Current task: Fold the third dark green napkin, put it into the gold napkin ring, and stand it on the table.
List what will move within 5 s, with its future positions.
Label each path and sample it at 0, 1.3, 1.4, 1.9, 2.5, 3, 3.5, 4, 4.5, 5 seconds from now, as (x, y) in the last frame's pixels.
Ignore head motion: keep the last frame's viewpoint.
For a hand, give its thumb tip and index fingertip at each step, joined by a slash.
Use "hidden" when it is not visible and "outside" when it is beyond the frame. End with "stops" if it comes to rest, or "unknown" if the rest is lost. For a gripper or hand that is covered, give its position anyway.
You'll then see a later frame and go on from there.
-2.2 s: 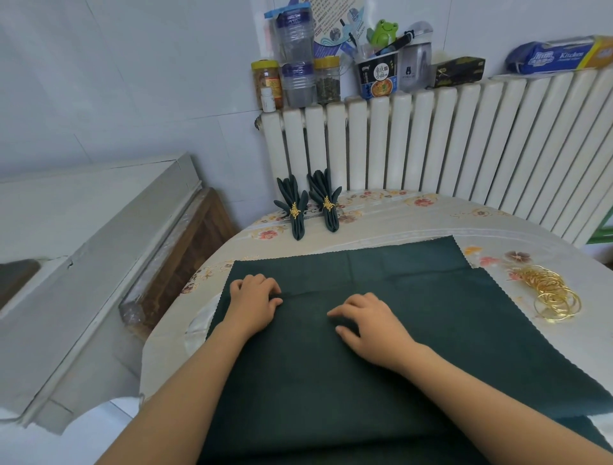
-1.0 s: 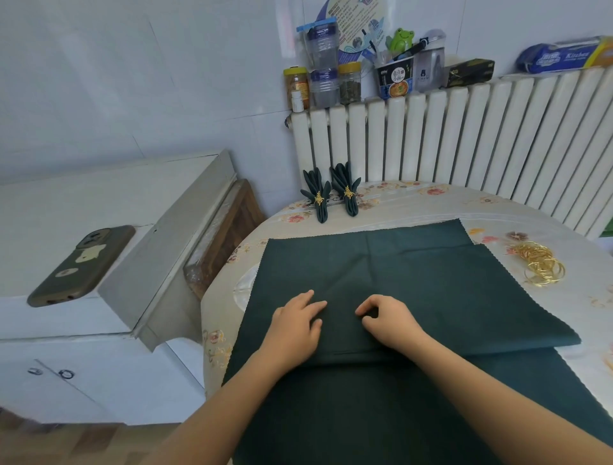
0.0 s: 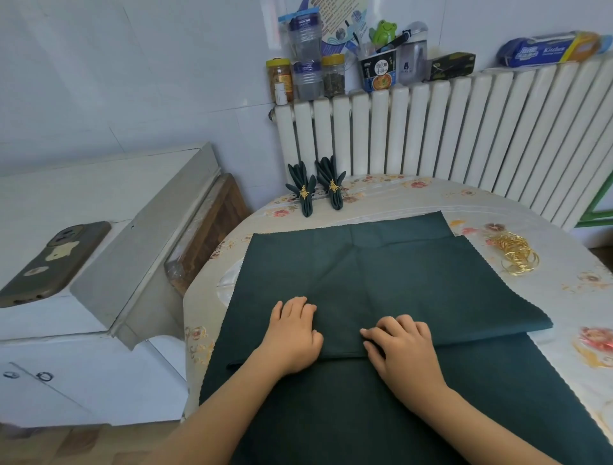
dark green cloth napkin: (388, 302) (380, 304) (379, 305) (382, 313) (375, 313) (372, 313) (373, 316) (371, 310) (376, 306) (386, 303)
left hand: (317, 321)/(315, 296) (358, 276)/(356, 254) (357, 276)/(355, 254) (365, 274)/(357, 252) (373, 278)/(364, 253) (372, 278)/(362, 251) (375, 284)/(368, 261) (327, 361)/(327, 353) (333, 301)/(336, 309) (336, 265)/(334, 252)
right hand: (369, 337)/(368, 339) (426, 244)/(431, 237) (430, 243)/(435, 242) (399, 295)/(389, 289) (398, 331)/(396, 323) (384, 330)/(380, 332) (367, 356)/(369, 351) (372, 359)/(382, 353) (365, 353)/(380, 354) (370, 348)/(386, 349)

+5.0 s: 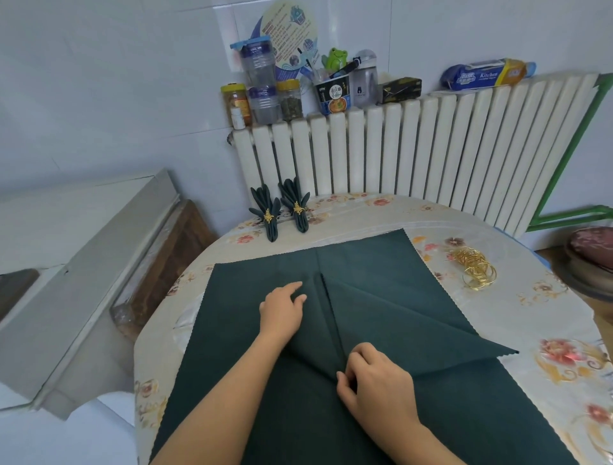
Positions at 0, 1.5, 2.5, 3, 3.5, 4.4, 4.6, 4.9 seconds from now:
dark green cloth napkin: (354, 331) (360, 332) (349, 350) (336, 342) (336, 344) (338, 383) stops
left hand: (302, 293)/(300, 279) (362, 365)/(363, 353) (367, 394)/(355, 405) (359, 386)/(360, 355) (358, 387)/(360, 361) (377, 410)/(373, 382) (385, 413)/(378, 384) (364, 453)/(362, 415)
right hand: (340, 383)/(356, 383) (402, 390)/(395, 379) (388, 327)/(382, 319) (353, 342)/(344, 317) (348, 316)/(342, 293) (417, 424)/(411, 430) (409, 444)/(395, 426) (399, 432)/(404, 438)

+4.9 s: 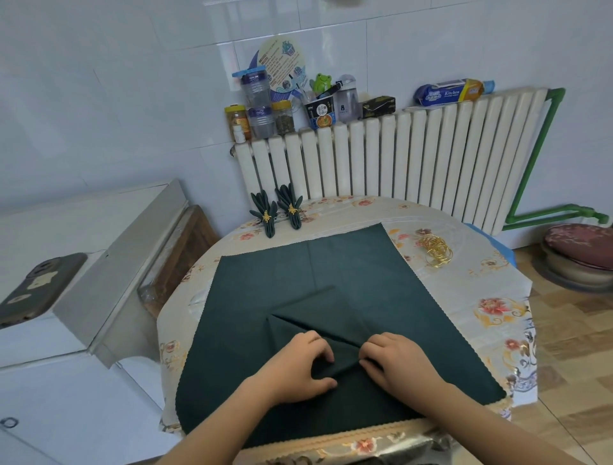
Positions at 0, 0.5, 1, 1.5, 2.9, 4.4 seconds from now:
dark green cloth napkin: (321, 331) (318, 328) (319, 326) (322, 332) (324, 331) (327, 345)
left hand: (336, 377)/(336, 353) (298, 336)/(290, 342) (299, 324)/(288, 325) (333, 309)/(343, 301) (324, 332)/(334, 323) (328, 342)/(332, 324)
right hand: (362, 361)/(367, 368) (351, 349)/(363, 353) (356, 357)/(360, 355) (354, 362)/(357, 356) (360, 366)/(363, 362) (347, 345)/(355, 334)

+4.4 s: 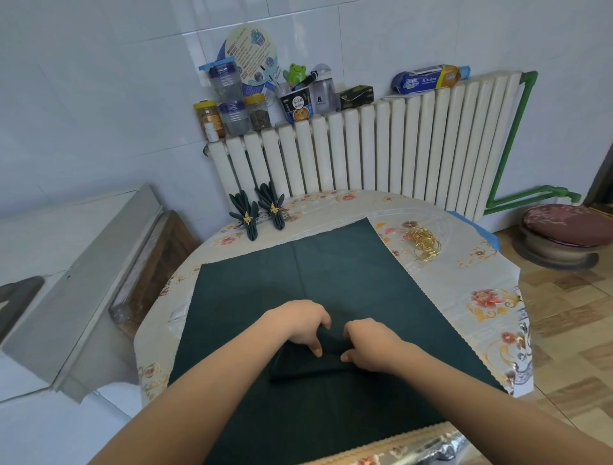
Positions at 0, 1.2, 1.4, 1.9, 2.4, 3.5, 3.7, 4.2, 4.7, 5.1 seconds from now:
dark green cloth napkin: (321, 353) (299, 360) (297, 355) (307, 360) (312, 361) (354, 266) (357, 259) (351, 259) (347, 284) (341, 315)
gold leaf napkin ring: hidden hidden hidden hidden hidden hidden hidden (430, 247) (403, 283) (366, 313)
left hand: (322, 350)/(325, 329) (285, 373)/(268, 350) (285, 370)/(266, 340) (286, 365)/(297, 358) (309, 373)/(311, 338) (352, 263)/(352, 256) (353, 252)/(353, 248) (348, 255)/(347, 250) (333, 284)/(333, 276) (336, 315)/(339, 308)
right hand: (342, 352)/(350, 338) (330, 363)/(336, 355) (330, 353)/(329, 340) (336, 370)/(329, 364) (331, 370)/(337, 366) (412, 253)/(423, 243) (411, 251)/(438, 244) (418, 250)/(436, 244) (401, 301)/(399, 279) (367, 328)/(361, 304)

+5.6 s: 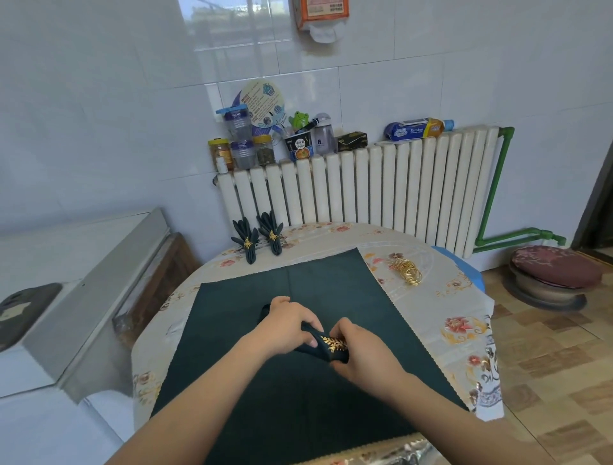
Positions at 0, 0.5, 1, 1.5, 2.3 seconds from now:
dark green cloth napkin: (314, 341) (320, 361) (316, 322) (304, 250) (291, 230)
gold leaf napkin ring: (334, 345) (324, 366) (318, 326) (305, 255) (292, 232)
left hand: (318, 337)/(323, 329) (309, 342)/(301, 348) (304, 314)/(307, 319) (296, 246)/(298, 247) (286, 225)/(283, 231)
right hand: (328, 358)/(329, 336) (322, 345)/(328, 345) (325, 313)/(326, 320) (310, 245)/(310, 249) (296, 225)/(298, 229)

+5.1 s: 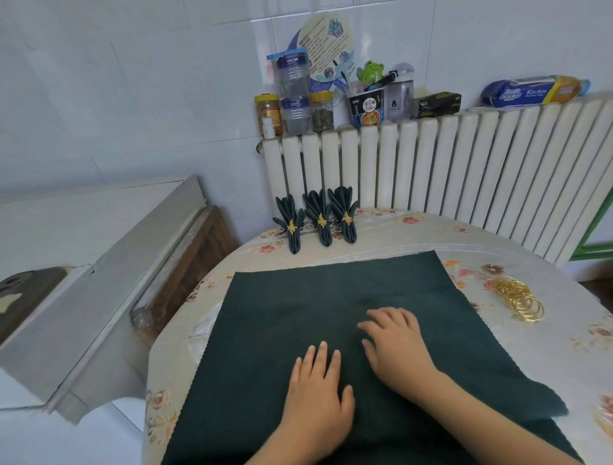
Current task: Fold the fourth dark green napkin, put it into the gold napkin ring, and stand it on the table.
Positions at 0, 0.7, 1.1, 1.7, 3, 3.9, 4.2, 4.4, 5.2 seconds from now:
dark green cloth napkin: (350, 360) (358, 364) (353, 368) (354, 368) (374, 377) (375, 374) (375, 372) (378, 373) (370, 368)
left hand: (348, 385)/(337, 342) (350, 384)/(338, 346) (327, 390)/(322, 352) (239, 326)/(251, 308) (280, 391)/(288, 365) (325, 378)/(319, 342) (331, 335)/(326, 309) stops
right hand: (365, 352)/(362, 331) (427, 373)/(424, 336) (362, 407)/(359, 353) (335, 395)/(345, 378) (336, 405)/(338, 407) (347, 443)/(352, 435) (349, 441)/(349, 436) (349, 442)/(351, 437) (424, 296)/(422, 288)

